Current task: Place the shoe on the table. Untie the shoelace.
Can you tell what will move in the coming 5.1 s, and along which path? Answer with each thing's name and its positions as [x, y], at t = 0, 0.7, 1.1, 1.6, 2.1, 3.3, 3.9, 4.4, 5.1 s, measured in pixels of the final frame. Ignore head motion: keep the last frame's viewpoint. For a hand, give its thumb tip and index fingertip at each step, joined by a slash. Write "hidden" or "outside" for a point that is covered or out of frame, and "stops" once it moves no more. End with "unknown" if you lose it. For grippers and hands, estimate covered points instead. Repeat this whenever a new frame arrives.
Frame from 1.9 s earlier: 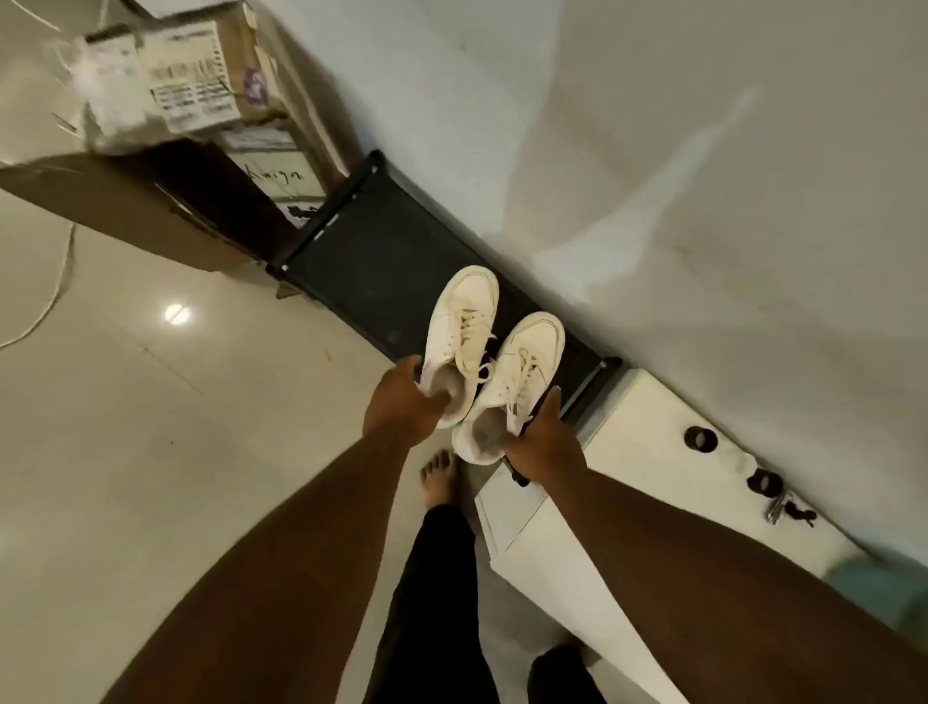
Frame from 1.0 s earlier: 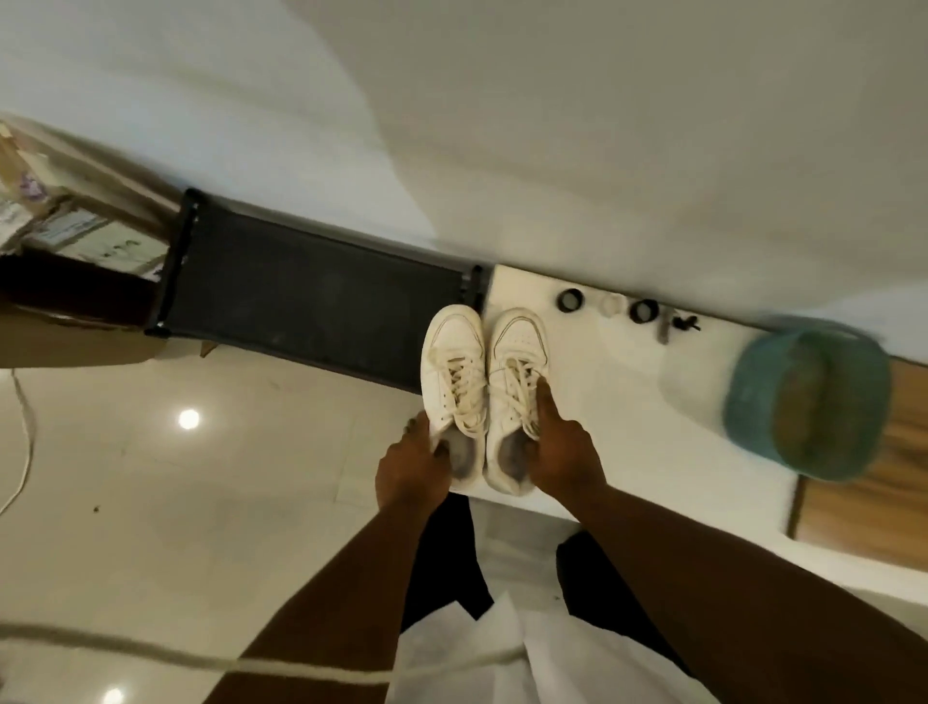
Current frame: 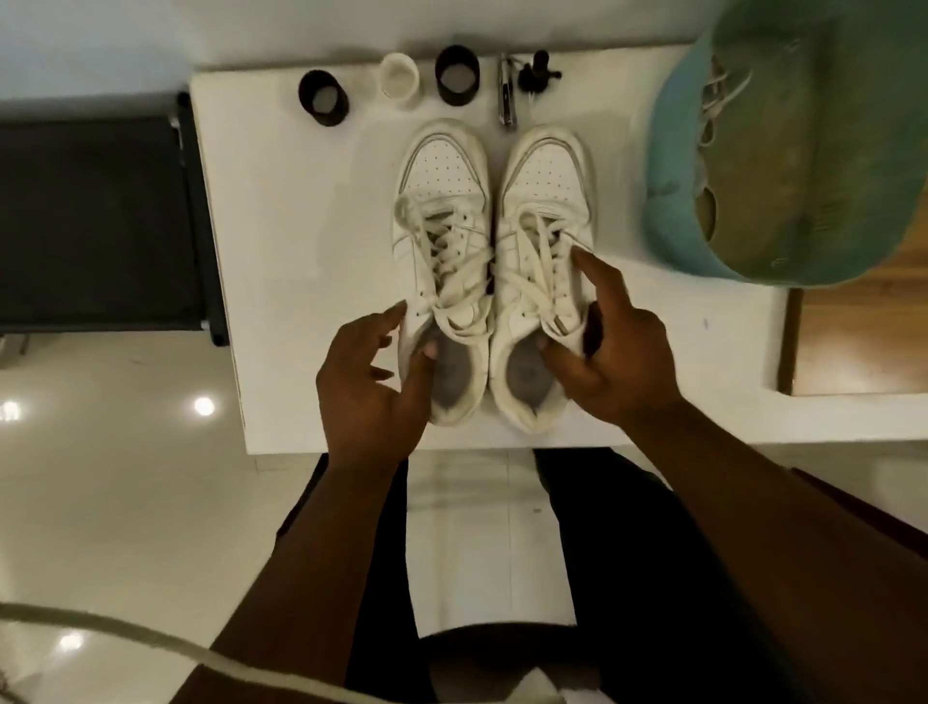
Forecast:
white sneaker: [444, 270] [439, 325] [419, 380] [419, 371] [374, 408] [375, 402] [373, 402] [378, 397] [366, 412]
white sneaker: [542, 276] [528, 325] [514, 364] [522, 344] [434, 432] stops
white shoelace: [452, 264] [452, 264] [452, 264] [452, 264] [452, 264] [416, 305] [421, 302] [402, 281] [402, 297]
left hand: [426, 338]/[398, 304] [429, 338]/[400, 306] [417, 392]/[392, 348] [429, 392]/[369, 278] [400, 404]/[360, 313] [399, 375]/[377, 344] [397, 365]/[393, 357] [400, 353]/[401, 316] [409, 379]/[402, 338]
right hand: [544, 335]/[581, 249] [537, 317]/[566, 248] [530, 357]/[566, 276] [565, 324]/[545, 257] [446, 337]/[410, 304] [440, 303]/[418, 274] [417, 381]/[420, 372] [419, 345]/[413, 340] [408, 360]/[414, 361]

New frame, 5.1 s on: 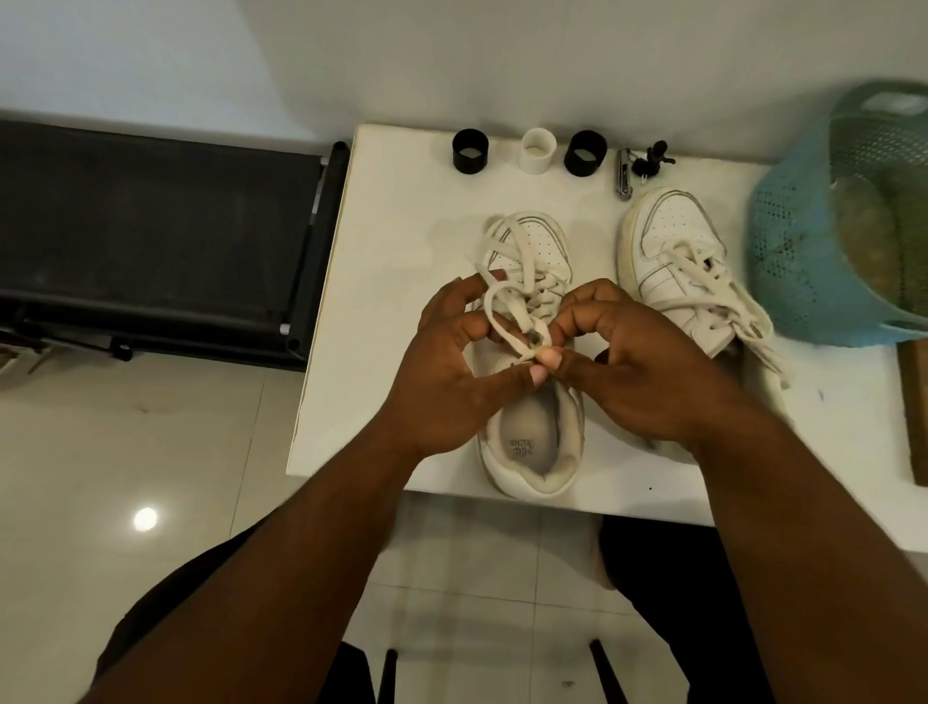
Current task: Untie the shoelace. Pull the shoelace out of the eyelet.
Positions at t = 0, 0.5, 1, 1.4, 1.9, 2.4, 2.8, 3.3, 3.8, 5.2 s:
white sneaker: [529, 356] [523, 348] [527, 341] [526, 348] [516, 333] stops
white shoelace: [522, 308] [518, 299] [516, 299] [518, 302] [520, 300] [515, 279] [518, 283] [520, 301] [518, 292] [529, 315]
left hand: [550, 360]/[543, 320] [539, 350]/[525, 302] [534, 343]/[489, 324] [520, 354]/[513, 337] [509, 334]/[489, 326] [421, 271]/[418, 192] [414, 261]/[373, 202] [419, 256]/[375, 243] [455, 261]/[412, 243] [519, 340]/[525, 308]
right hand: [535, 356]/[543, 356] [537, 322]/[539, 348] [533, 332]/[539, 346] [531, 359]/[540, 348] [561, 330]/[568, 310] [551, 324]/[552, 295] [693, 243]/[692, 179] [608, 262]/[608, 216] [538, 312]/[564, 254] [528, 356]/[527, 308]

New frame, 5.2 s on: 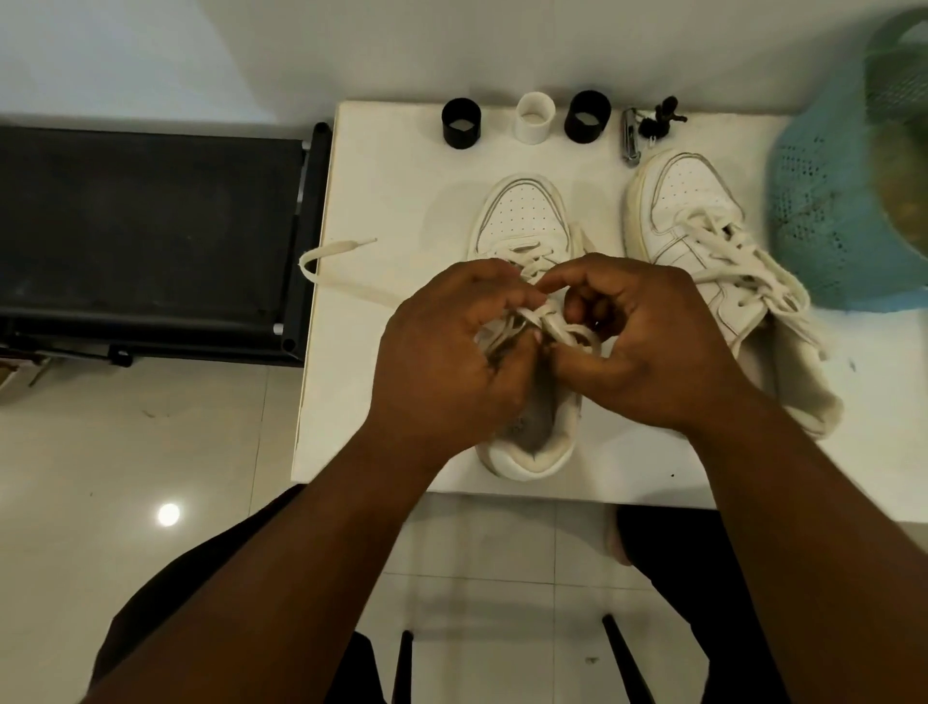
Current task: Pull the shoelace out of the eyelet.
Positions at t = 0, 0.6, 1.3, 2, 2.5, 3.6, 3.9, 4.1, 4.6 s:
white shoelace: [536, 302] [525, 291] [521, 288] [530, 290] [521, 286] [532, 284] [523, 283] stops
left hand: [527, 330]/[532, 295] [507, 310]/[511, 265] [474, 245]/[476, 258] [536, 324]/[528, 312] [487, 265]/[485, 253] [534, 325]/[528, 310] [475, 261]/[480, 274] [454, 248]/[451, 242] [478, 261]/[480, 279]

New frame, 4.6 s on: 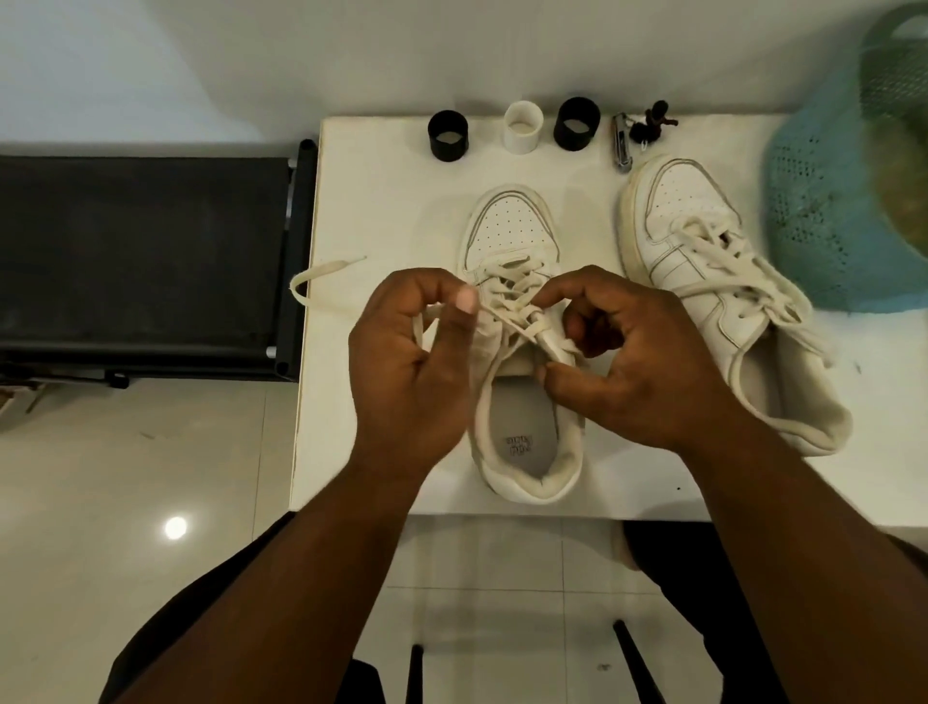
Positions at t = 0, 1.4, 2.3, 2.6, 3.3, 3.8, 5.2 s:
left hand: [468, 285]/[471, 301] [440, 272]/[397, 245] [489, 354]/[458, 313] [500, 349]/[459, 309] [489, 357]/[461, 307] [489, 359]/[467, 309] [502, 355]/[469, 305]
right hand: [540, 369]/[536, 309] [529, 362]/[534, 304] [563, 312]/[570, 303] [518, 335]/[521, 328] [565, 287]/[568, 290] [562, 294]/[569, 297] [517, 346]/[516, 329]

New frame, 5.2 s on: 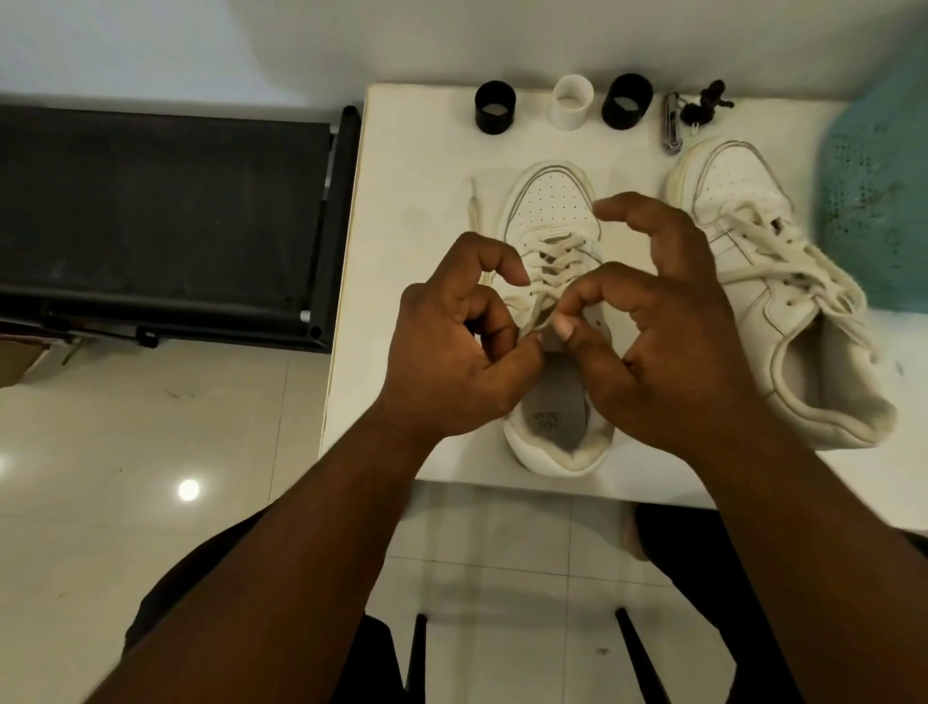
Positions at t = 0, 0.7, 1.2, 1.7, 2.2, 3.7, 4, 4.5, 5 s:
white shoelace: [552, 276] [552, 273] [553, 276] [570, 270] [563, 266] [560, 269] [549, 271] [568, 266] [563, 264]
left hand: [542, 329]/[516, 275] [541, 325]/[513, 276] [547, 325]/[516, 277] [547, 292]/[536, 277] [564, 279]/[557, 265] [571, 303]/[562, 287] [492, 237]/[496, 234] [566, 299]/[570, 282] [571, 315]/[572, 267]
right hand: [560, 320]/[559, 303] [556, 323]/[556, 302] [561, 317]/[567, 287] [633, 263]/[650, 208] [587, 327]/[589, 250] [590, 320]/[588, 265] [601, 328]/[590, 277] [599, 321]/[592, 276] [593, 316]/[591, 277]

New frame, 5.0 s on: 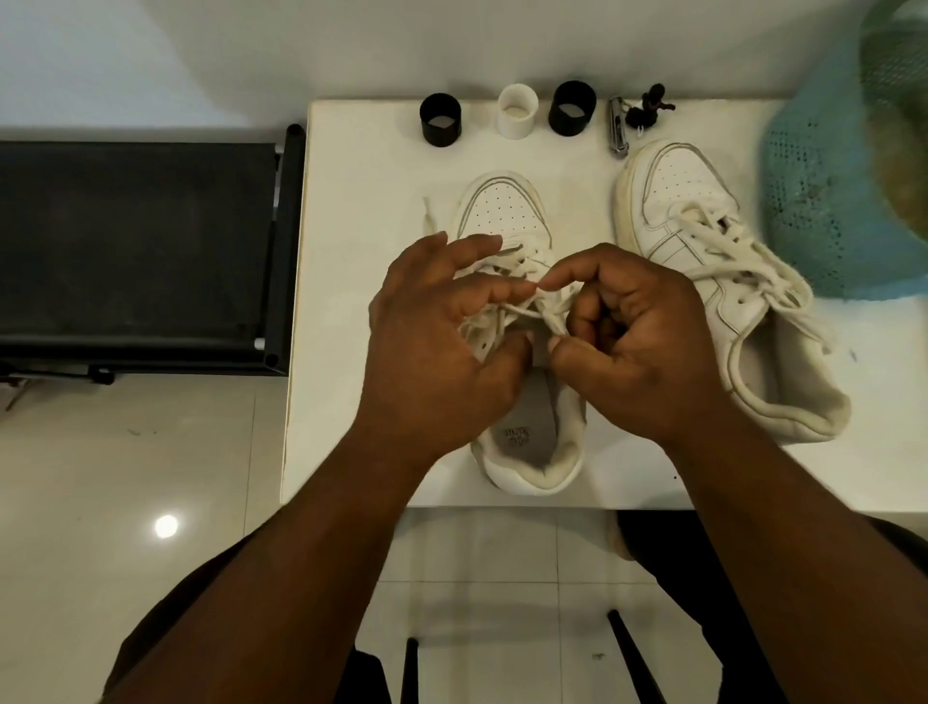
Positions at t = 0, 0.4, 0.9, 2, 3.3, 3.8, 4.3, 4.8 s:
white sneaker: [519, 331] [514, 332] [517, 333] [510, 332] [510, 342] stops
left hand: [526, 327]/[524, 278] [430, 266]/[424, 241] [481, 273]/[481, 270] [503, 325]/[462, 243] [499, 344]/[457, 227] [513, 337]/[448, 211] [509, 333]/[448, 215] [510, 329]/[451, 219]
right hand: [547, 329]/[543, 288] [556, 334]/[540, 287] [555, 336]/[540, 289] [527, 313]/[530, 308] [556, 265]/[558, 272] [525, 300]/[530, 302] [519, 319]/[521, 315] [510, 330]/[511, 318]

